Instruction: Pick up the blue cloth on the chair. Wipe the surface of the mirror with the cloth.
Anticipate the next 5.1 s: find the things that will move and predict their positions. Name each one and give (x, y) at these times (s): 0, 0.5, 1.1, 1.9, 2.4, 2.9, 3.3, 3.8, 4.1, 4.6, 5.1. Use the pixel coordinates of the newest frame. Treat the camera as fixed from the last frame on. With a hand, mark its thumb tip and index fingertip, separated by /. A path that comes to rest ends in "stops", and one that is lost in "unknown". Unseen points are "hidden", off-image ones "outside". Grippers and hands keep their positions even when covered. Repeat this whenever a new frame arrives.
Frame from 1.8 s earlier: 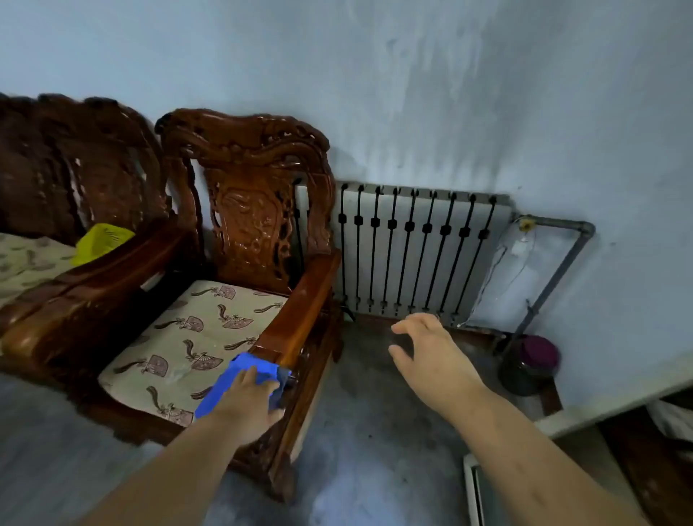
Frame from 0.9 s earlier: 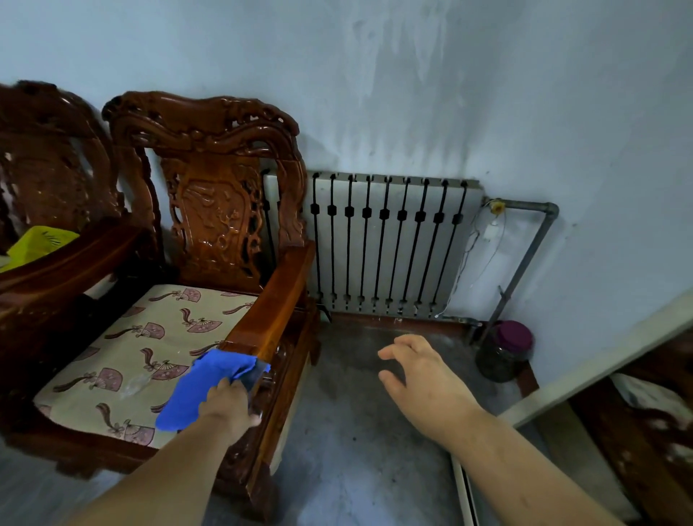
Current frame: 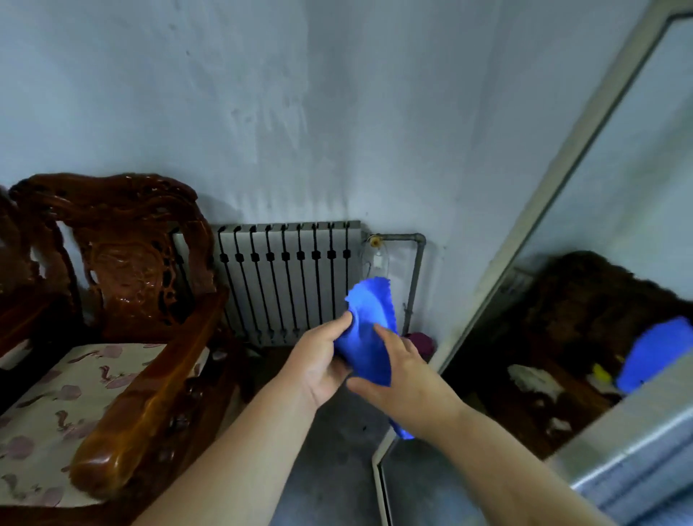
blue cloth: (370, 336) (570, 282) outside outside outside outside (661, 118) outside (692, 70) (686, 72) outside
left hand: (353, 316)/(369, 320) (495, 264)/(537, 279) outside outside outside outside outside/(647, 82) outside outside/(691, 8) outside/(686, 15) outside
right hand: (348, 377)/(375, 320) (533, 302)/(517, 284) outside outside outside outside outside outside outside outside outside

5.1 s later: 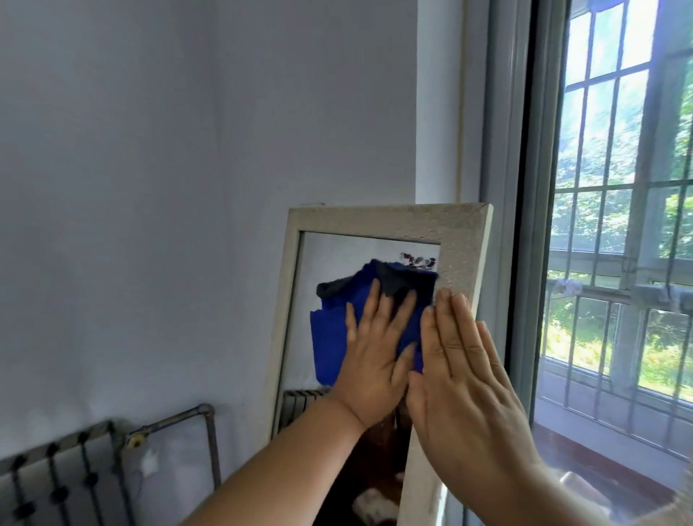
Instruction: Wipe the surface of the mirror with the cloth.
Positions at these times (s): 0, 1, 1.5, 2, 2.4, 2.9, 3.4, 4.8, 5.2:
blue cloth: (366, 323) (329, 266) (303, 383) (369, 318) (363, 315) (347, 369) (302, 399) (300, 369) outside
left hand: (413, 338)/(410, 290) (356, 241)/(318, 233) (314, 349)/(297, 353) (419, 315)/(384, 271) (417, 307)/(374, 262) (383, 340)/(337, 313) (318, 358)/(290, 341) (318, 337)/(289, 320) (322, 471)/(295, 465)
right hand: (423, 372)/(441, 312) (408, 372)/(435, 319) (439, 399)/(435, 335) (460, 419)/(440, 349) (457, 434)/(436, 367) (453, 431)/(433, 365) (397, 438)/(418, 379) (399, 503)/(421, 435) (422, 513)/(426, 444)

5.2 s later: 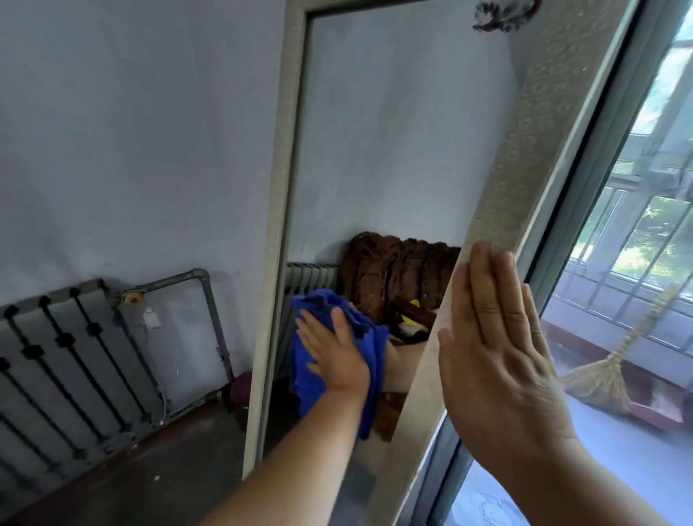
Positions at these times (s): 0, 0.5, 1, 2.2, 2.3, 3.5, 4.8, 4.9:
blue cloth: (334, 356) (369, 308) (335, 226) (342, 347) (365, 324) (306, 351) (290, 345) (303, 366)
left hand: (333, 310)/(303, 307) (424, 312)/(417, 261) (380, 206)/(353, 164) (352, 310)/(317, 295) (403, 293)/(364, 261) (323, 316)/(297, 295) (311, 322)/(296, 295) (322, 343)/(303, 316)
right hand: (459, 329)/(475, 263) (465, 358)/(468, 282) (425, 360)/(447, 296) (460, 381)/(453, 316) (471, 389)/(454, 315) (382, 418)/(402, 363) (372, 482)/(409, 415) (389, 476)/(413, 426)

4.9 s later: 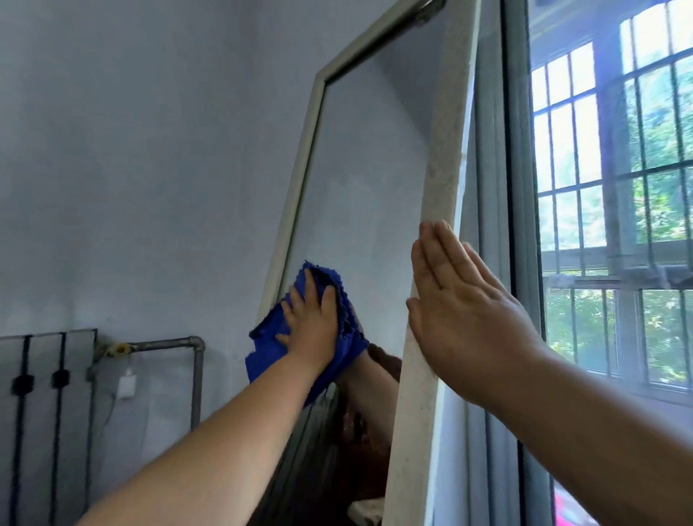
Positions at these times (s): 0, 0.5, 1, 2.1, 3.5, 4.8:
blue cloth: (303, 331) (354, 269) (347, 301) (273, 353) (314, 485) (260, 419)
left hand: (327, 289)/(307, 271) (406, 245)/(406, 209) (401, 284)/(400, 243) (297, 318)/(287, 298) (378, 483)/(382, 424) (282, 380)/(269, 364)
right hand: (406, 292)/(422, 226) (423, 314)/(424, 240) (424, 390)/(424, 322) (410, 376)/(417, 311) (418, 449)/(411, 374) (418, 453)/(407, 378)

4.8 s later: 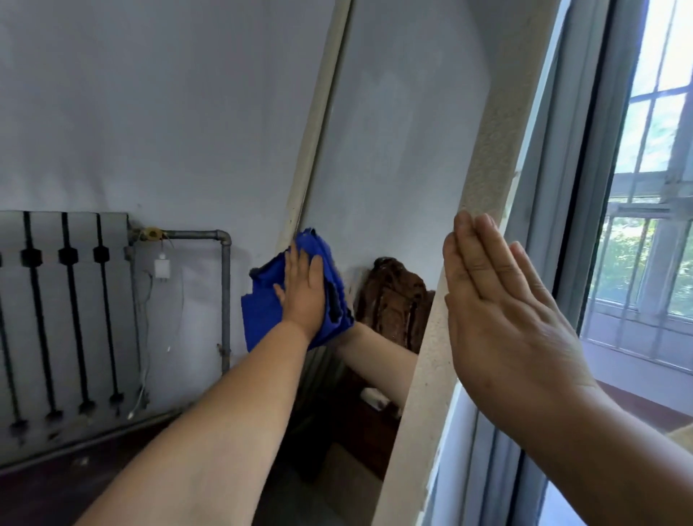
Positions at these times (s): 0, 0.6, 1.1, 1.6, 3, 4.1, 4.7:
blue cloth: (292, 293) (361, 328) (333, 290) (313, 438) (294, 371) (268, 403) (334, 411)
left hand: (315, 258)/(300, 245) (418, 314)/(413, 265) (369, 256)/(350, 230) (336, 387)/(308, 367) (328, 344)/(310, 311) (294, 370)/(273, 347) (377, 383)/(351, 339)
right hand: (465, 305)/(460, 235) (470, 313)/(463, 239) (452, 358)/(451, 291) (456, 368)/(453, 300) (422, 414)/(424, 348) (420, 414)/(423, 350) (437, 426)/(426, 354)

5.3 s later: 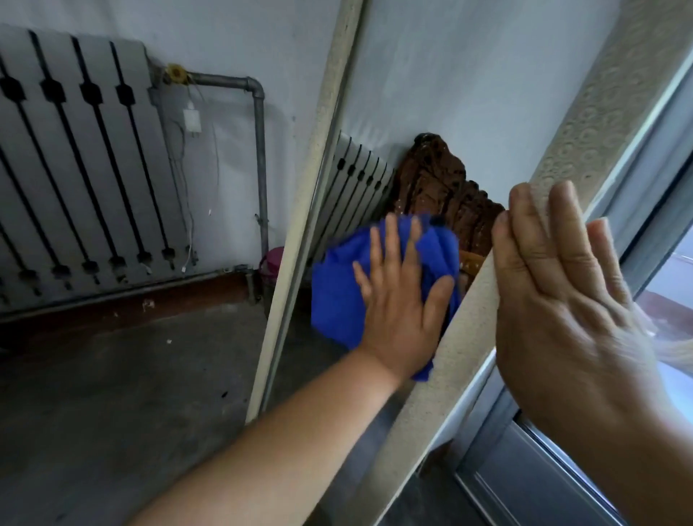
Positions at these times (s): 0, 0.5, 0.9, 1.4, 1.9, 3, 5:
blue cloth: (381, 291) (305, 340) (329, 305) (337, 312) (302, 317) (339, 385) (316, 474)
left hand: (441, 271)/(407, 220) (318, 301)/(294, 299) (361, 275)/(330, 247) (359, 276)/(328, 260) (324, 290)/(300, 268) (358, 328)/(328, 325) (293, 413)/(293, 419)
right hand: (523, 296)/(518, 205) (457, 337)/(458, 277) unknown

